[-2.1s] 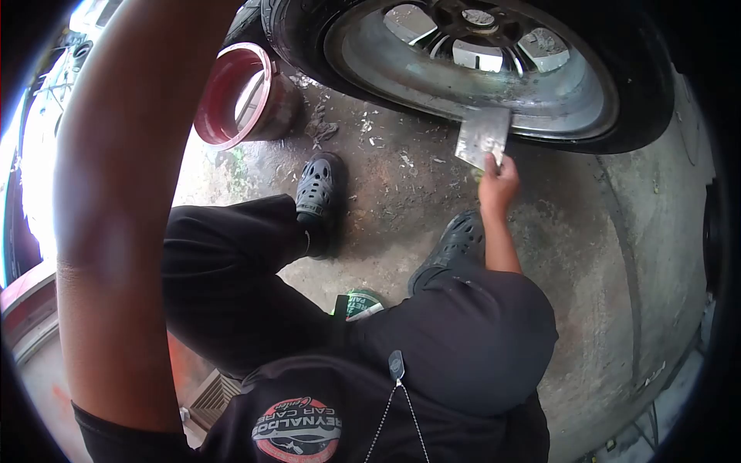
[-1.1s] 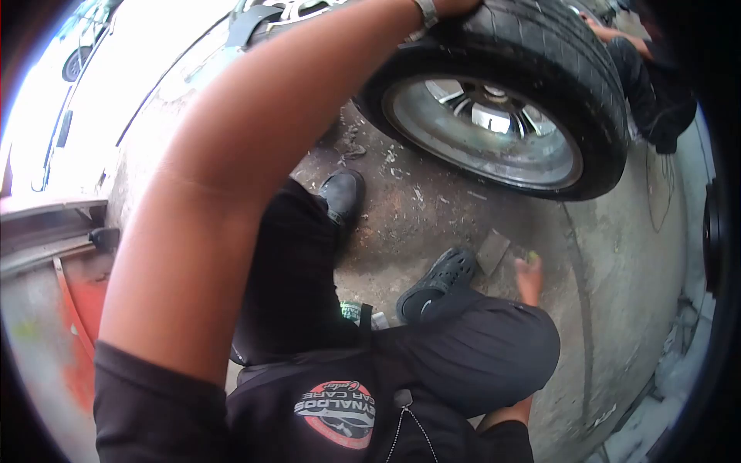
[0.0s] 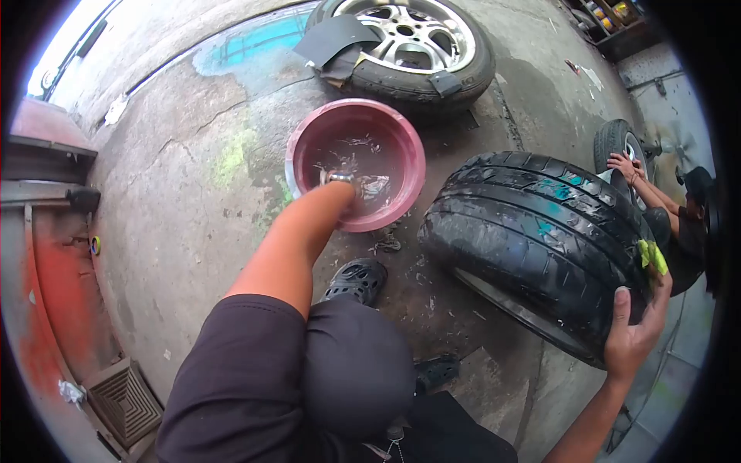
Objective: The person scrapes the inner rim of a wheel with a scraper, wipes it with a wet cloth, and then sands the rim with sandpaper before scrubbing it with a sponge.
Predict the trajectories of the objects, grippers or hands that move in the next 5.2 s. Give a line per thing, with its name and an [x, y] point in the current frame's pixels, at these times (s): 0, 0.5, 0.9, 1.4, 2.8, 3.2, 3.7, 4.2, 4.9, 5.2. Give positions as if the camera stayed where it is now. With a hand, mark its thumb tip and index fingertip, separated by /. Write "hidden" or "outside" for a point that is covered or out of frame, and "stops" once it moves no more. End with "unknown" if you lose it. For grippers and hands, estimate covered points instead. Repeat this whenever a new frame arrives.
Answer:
wheel with teal-stained black tire: [538, 249] [537, 248] [534, 246] [537, 249] [545, 252] [545, 252] [545, 252] [545, 252] [558, 279] [563, 294]
crumpled light gray cloth: [370, 188] [338, 193] [350, 193] [338, 195] [349, 211] [327, 183] [335, 177] [381, 174] [625, 338] [634, 358]
dark sandpaper pad: hidden hidden [386, 144] [371, 160] [384, 207] [351, 175] [371, 198] [397, 230] [527, 331] [512, 308]
left hand: [350, 206]/[346, 197] [363, 189]/[354, 187] [370, 167]/[374, 171] [349, 175]/[365, 159] [360, 200]/[372, 195] [337, 169]/[341, 155] [343, 173]/[339, 164] [381, 130]/[390, 115] [618, 350]/[640, 319] [617, 373]/[645, 348]
right hand: [630, 288]/[654, 257] [627, 287]/[651, 263] [625, 285]/[647, 261] [626, 284]/[643, 261] [371, 237]/[397, 190] [343, 177]/[342, 175] [342, 185]/[343, 179] [402, 247]/[395, 219] [526, 337]/[536, 331] [510, 318]/[523, 308]

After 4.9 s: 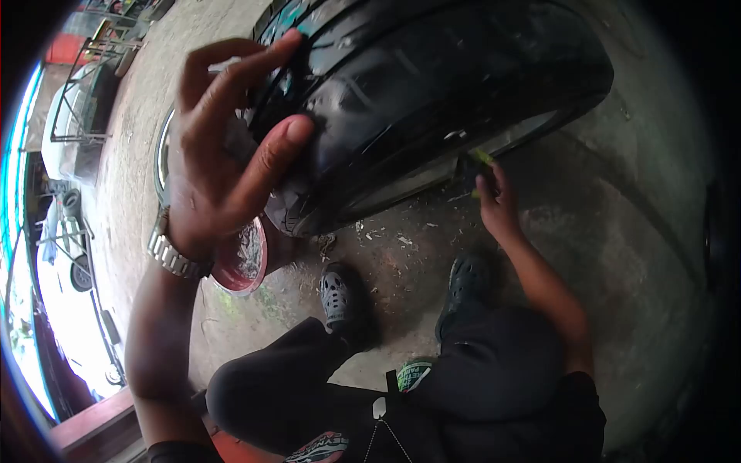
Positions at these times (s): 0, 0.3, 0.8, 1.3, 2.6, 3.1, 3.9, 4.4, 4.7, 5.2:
wheel with teal-stained black tire: [423, 98] [454, 97] [467, 95] [423, 110] [427, 109] [439, 105] [403, 122] hidden hidden hidden
crumpled light gray cloth: [237, 141] [396, 35] [487, 21] [479, 25] [461, 24] [447, 26] [375, 2] hidden hidden hidden
dark sandpaper pad: [469, 172] [396, 191] hidden hidden hidden hidden hidden hidden hidden hidden
left hand: [313, 124]/[296, 39] [479, 92]/outside [550, 127]/outside [552, 81]/outside [542, 101]/outside [533, 102]/outside [428, 71]/outside unknown
right hand: [475, 180]/[480, 160] [416, 194]/[409, 173] [439, 174]/[435, 158] [462, 143]/[461, 130] [453, 155]/[449, 143] [445, 154]/[444, 145] [469, 143]/[467, 126] [466, 147]/[462, 132] [461, 149]/[451, 140] [454, 150]/[448, 145]

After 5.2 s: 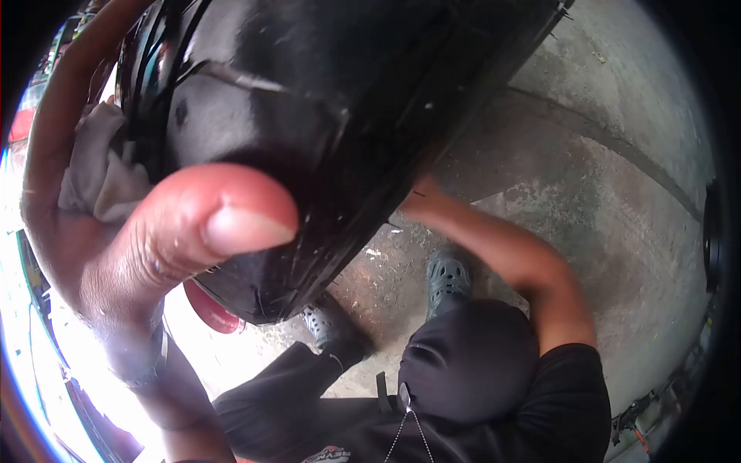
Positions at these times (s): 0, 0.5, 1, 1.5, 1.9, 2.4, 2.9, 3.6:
right hand: [392, 158]/[385, 153] [412, 142]/[405, 133] [411, 148]/[395, 135] [386, 160]/[384, 144] [386, 172]/[382, 159] [384, 172]/[380, 160] [407, 159]/[400, 142] [388, 164]/[379, 143]

